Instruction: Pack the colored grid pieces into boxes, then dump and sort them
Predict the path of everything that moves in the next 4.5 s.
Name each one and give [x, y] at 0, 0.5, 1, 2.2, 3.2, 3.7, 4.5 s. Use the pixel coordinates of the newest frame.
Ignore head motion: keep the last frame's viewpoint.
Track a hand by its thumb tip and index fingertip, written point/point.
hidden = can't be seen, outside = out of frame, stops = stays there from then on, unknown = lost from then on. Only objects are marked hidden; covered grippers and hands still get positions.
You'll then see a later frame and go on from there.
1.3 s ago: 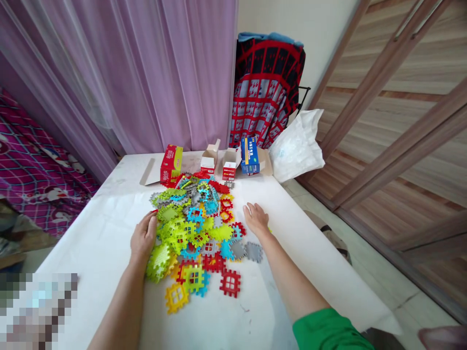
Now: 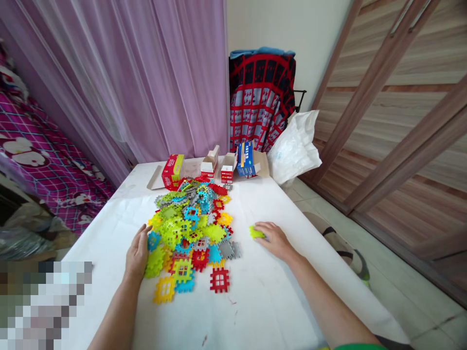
solid lime green grid piece: [256, 232] [239, 198] [239, 193] [241, 197] stops
left hand: [146, 232]/[153, 227] [148, 234]/[155, 231] [150, 233]/[155, 233] [153, 233]/[158, 233] [156, 234]/[164, 232] [181, 240]/[176, 226] [156, 255]/[157, 247]
right hand: [258, 238]/[252, 230] [242, 201]/[236, 197] [242, 197]/[236, 194] [247, 205]/[245, 205] [225, 233]/[225, 229] [230, 225]/[230, 227] [235, 252]/[229, 245]

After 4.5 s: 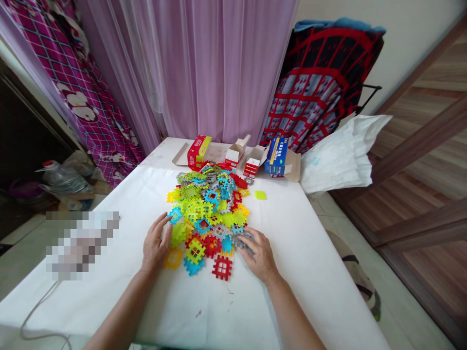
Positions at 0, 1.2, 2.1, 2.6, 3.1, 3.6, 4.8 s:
solid gray grid piece: [244, 240] [260, 204] [260, 203] [261, 203] [261, 204] [261, 204] hidden
solid gray grid piece: [239, 240] [239, 240] [239, 240] [239, 240] [239, 240] [253, 233] [262, 201]
left hand: [170, 226]/[171, 218] [170, 226]/[168, 219] [173, 210]/[172, 205] stops
right hand: [241, 246]/[237, 237] [256, 208]/[264, 207] [256, 207]/[264, 206] [258, 207]/[265, 206] [245, 258]/[244, 236] [260, 237]/[255, 237] [257, 206]/[268, 192]

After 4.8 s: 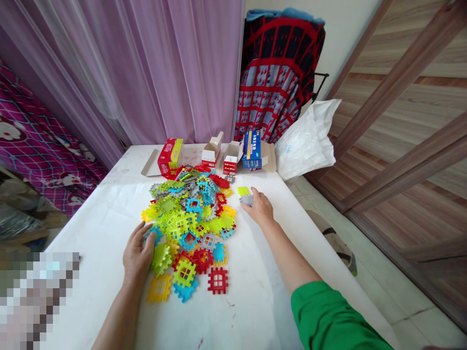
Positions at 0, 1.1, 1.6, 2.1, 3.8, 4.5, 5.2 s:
red open-frame grid piece: [220, 198] [220, 200] [250, 214] stops
left hand: [153, 232]/[152, 226] [153, 233]/[152, 227] [153, 232]/[153, 226] [153, 232]/[152, 226] [141, 224]/[145, 217] [131, 243]/[134, 233] [143, 256]/[146, 244]
right hand: [243, 204]/[251, 188] [216, 204]/[220, 202] [257, 215]/[255, 213] [249, 221]/[255, 217] [263, 224]/[265, 221] [271, 240]/[269, 230] [266, 248]/[261, 239]

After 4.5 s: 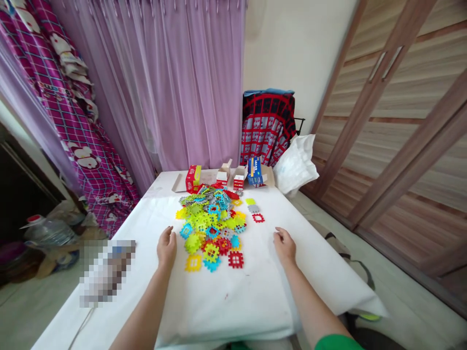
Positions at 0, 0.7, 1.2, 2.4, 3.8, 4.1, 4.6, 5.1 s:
pile of colored grid pieces: [212, 222] [212, 222] [211, 223] [210, 209] [207, 212] stops
red window grid piece: [236, 260] [236, 260] [236, 260] [225, 236] [221, 240] [221, 239] [241, 232] [250, 236]
left hand: [173, 233]/[173, 228] [180, 242]/[181, 235] [215, 274]/[205, 239] [203, 229]/[198, 220] [194, 223]/[192, 218] [191, 226]/[189, 220] stops
right hand: [275, 233]/[275, 229] [272, 239]/[268, 235] [238, 274]/[239, 239] [227, 212]/[231, 207] [235, 222]/[233, 221] [223, 234]/[221, 232] [246, 229]/[244, 227] [252, 242]/[251, 233]

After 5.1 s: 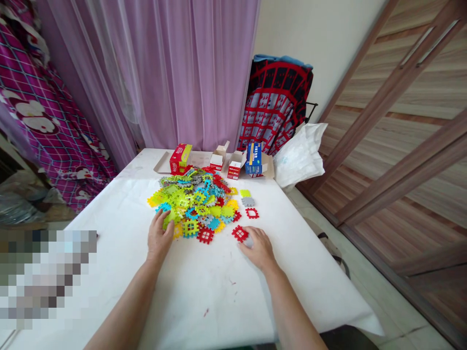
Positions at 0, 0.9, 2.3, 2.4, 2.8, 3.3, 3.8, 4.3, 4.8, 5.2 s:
red window grid piece: [240, 233] [251, 231] [252, 213] stops
solid lime green grid piece: [227, 211] [227, 211] [227, 211] [227, 211] [227, 211] [228, 211] [235, 215] [242, 223] stops
right hand: [242, 241]/[241, 229] [248, 235]/[254, 227] [250, 216]/[258, 209] [250, 216]/[258, 209] [249, 217]/[248, 212] [228, 219]/[228, 208] [239, 216]/[237, 210] [242, 229]/[247, 217] stops

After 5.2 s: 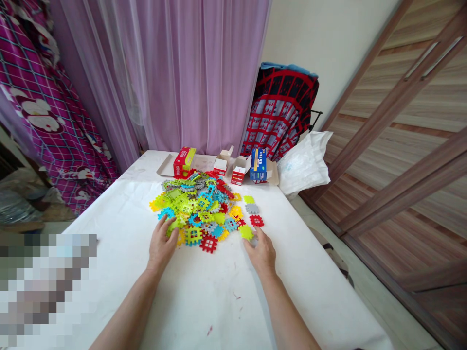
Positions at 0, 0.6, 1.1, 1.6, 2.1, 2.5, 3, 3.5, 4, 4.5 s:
solid lime green grid piece: [246, 232] [249, 198] stops
stacked gray and blue grid pieces: [230, 225] [230, 225] [230, 225] [230, 225] [230, 224] [230, 226] [235, 226] [270, 229] [275, 227] [273, 224]
right hand: [247, 240]/[254, 227] [248, 201]/[256, 196] [248, 201]/[255, 196] [245, 205]/[242, 203] [232, 232]/[235, 224] [231, 231]/[234, 224] [236, 233]/[241, 225] [269, 234]/[278, 230] [276, 232]/[280, 228] [274, 230]/[277, 227]

